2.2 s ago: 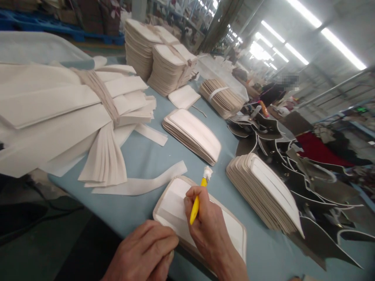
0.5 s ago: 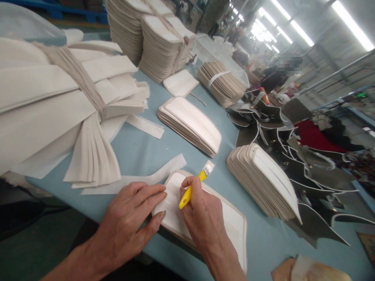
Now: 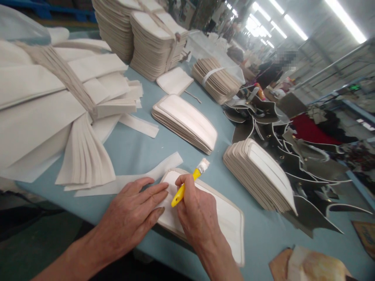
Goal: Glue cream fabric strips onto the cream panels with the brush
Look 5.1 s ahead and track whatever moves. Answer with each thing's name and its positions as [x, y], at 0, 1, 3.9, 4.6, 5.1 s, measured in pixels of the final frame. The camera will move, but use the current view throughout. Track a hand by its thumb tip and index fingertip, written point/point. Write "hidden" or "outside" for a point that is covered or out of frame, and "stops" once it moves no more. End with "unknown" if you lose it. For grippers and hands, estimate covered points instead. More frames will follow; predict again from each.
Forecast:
yellow-handled glue brush: [189, 183] [261, 216] [246, 215] [212, 187] [212, 184]
cream fabric strip: [197, 213] [197, 207] [191, 202] [195, 204] [195, 204]
left hand: [157, 205]/[169, 193] [151, 211]/[168, 195] [149, 208]/[168, 193] [158, 215]/[169, 198] [156, 216]/[170, 198]
right hand: [186, 196]/[177, 186] [242, 213]/[246, 215] [221, 212]/[233, 211] [189, 193]/[199, 190] [188, 195]/[199, 188]

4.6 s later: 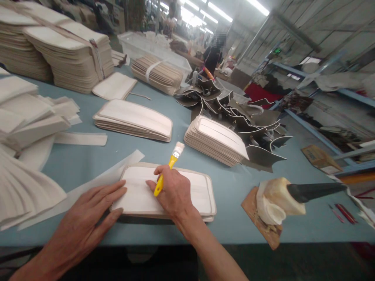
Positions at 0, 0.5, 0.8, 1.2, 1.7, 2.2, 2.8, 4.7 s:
yellow-handled glue brush: [168, 168] [173, 166] [192, 168] [224, 172] [204, 178] [205, 180] [208, 183] [227, 206]
cream panel with beige border: [162, 190] [162, 190] [162, 190] [162, 190] [162, 190] [162, 190] [162, 190] [172, 186]
cream fabric strip: [162, 190] [162, 190] [162, 190] [162, 190] [162, 190] [162, 190] [162, 190] [172, 184]
left hand: [120, 210]/[128, 192] [118, 211]/[129, 192] [115, 209]/[130, 190] [113, 208]/[128, 189] [118, 204]/[126, 190] [148, 207]/[157, 194] [185, 217]/[186, 204] [144, 181]/[144, 175]
right hand: [149, 181]/[156, 175] [153, 184]/[162, 174] [171, 187]/[182, 176] [201, 187]/[213, 180] [192, 190]/[194, 186] [195, 190]/[194, 190] [198, 191]/[196, 191] [210, 210]/[212, 205]

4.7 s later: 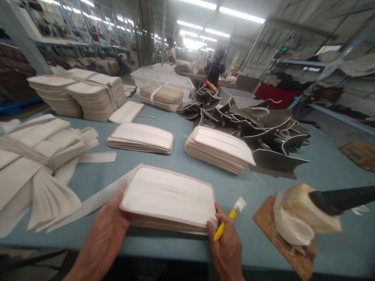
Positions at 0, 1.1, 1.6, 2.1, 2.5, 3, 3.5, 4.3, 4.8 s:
yellow-handled glue brush: [230, 219] hidden hidden [247, 221] [225, 207] [222, 207] [158, 201] [160, 192] [211, 197]
cream panel with beige border: [170, 196] [135, 131] [141, 137] stops
cream fabric strip: [170, 194] [135, 129] [141, 134] hidden hidden hidden hidden hidden hidden
stack of cream panels: [168, 216] [168, 216] [168, 216] [168, 216] [162, 202] stops
left hand: [133, 189]/[139, 185] [124, 129]/[126, 130] [132, 134]/[136, 137] [131, 201]/[126, 187] [131, 205]/[128, 191] [127, 211]/[128, 192] stops

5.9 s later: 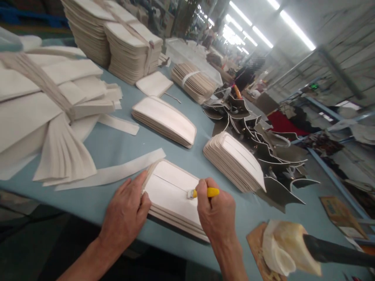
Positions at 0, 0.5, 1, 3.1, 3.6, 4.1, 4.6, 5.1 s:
yellow-handled glue brush: [203, 193] [175, 175] [173, 180] hidden hidden hidden [174, 171] [168, 174]
cream fabric strip: [114, 173] [114, 173] [114, 173] [114, 173] [120, 164] [122, 170] [140, 206] [143, 216]
cream fabric strip: [114, 173] [114, 173] [114, 173] [114, 173] [120, 164] [122, 170] [140, 206] [141, 206]
left hand: [144, 193]/[147, 171] [143, 193]/[145, 173] [144, 193]/[145, 172] [129, 182]/[128, 168] [133, 161]/[127, 165] [145, 152]/[134, 159] [145, 192]/[137, 203] [141, 207]/[141, 206]
right hand: [201, 180]/[202, 199] [179, 164]/[171, 177] [180, 168]/[172, 181] unknown

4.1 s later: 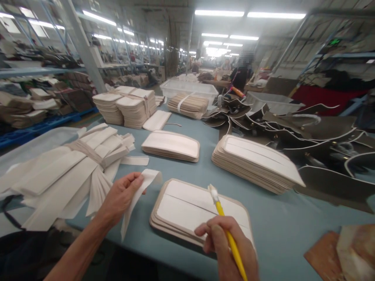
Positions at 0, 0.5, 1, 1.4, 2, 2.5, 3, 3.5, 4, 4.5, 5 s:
yellow-handled glue brush: hidden [168, 185] [164, 189] [169, 202] [180, 207] [183, 210] [184, 210] [199, 209] [238, 213] [193, 190] [195, 186]
cream fabric strip: [136, 195] [150, 222] [150, 228] [158, 230] [166, 237] [169, 242] [168, 242] [182, 227] [225, 239] [202, 216] [193, 214]
cream fabric strip: [136, 195] [151, 222] [152, 220] [157, 224] [165, 229] [168, 233] [167, 231] [157, 209] [123, 184] [126, 190] [126, 190]
left hand: [146, 177]/[144, 184] [149, 208]/[150, 221] [151, 222]/[154, 224] [132, 202]/[141, 214] [143, 204]/[150, 208] [144, 205]/[151, 213] [144, 202]/[148, 212] [124, 183]/[128, 184] [110, 157]/[104, 151] [144, 222]/[150, 215] [158, 219]/[166, 214]

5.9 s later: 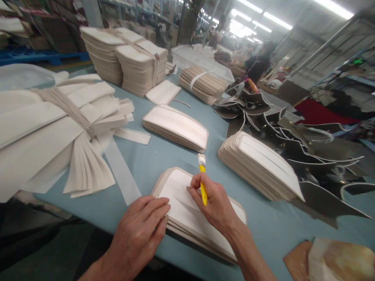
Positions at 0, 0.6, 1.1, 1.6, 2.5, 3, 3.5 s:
yellow-handled glue brush: [203, 180] [207, 178] [202, 179] [200, 178] [200, 178] [209, 186] [232, 204]
left hand: [164, 214]/[172, 208] [162, 213]/[172, 210] [161, 215]/[171, 210] [160, 215]/[171, 211] [167, 203]/[174, 193] stops
right hand: [192, 187]/[195, 191] [193, 185]/[197, 188] [190, 186]/[194, 191] [189, 187]/[192, 191] [188, 187]/[191, 190] [200, 195]/[199, 196] [220, 211]/[222, 213]

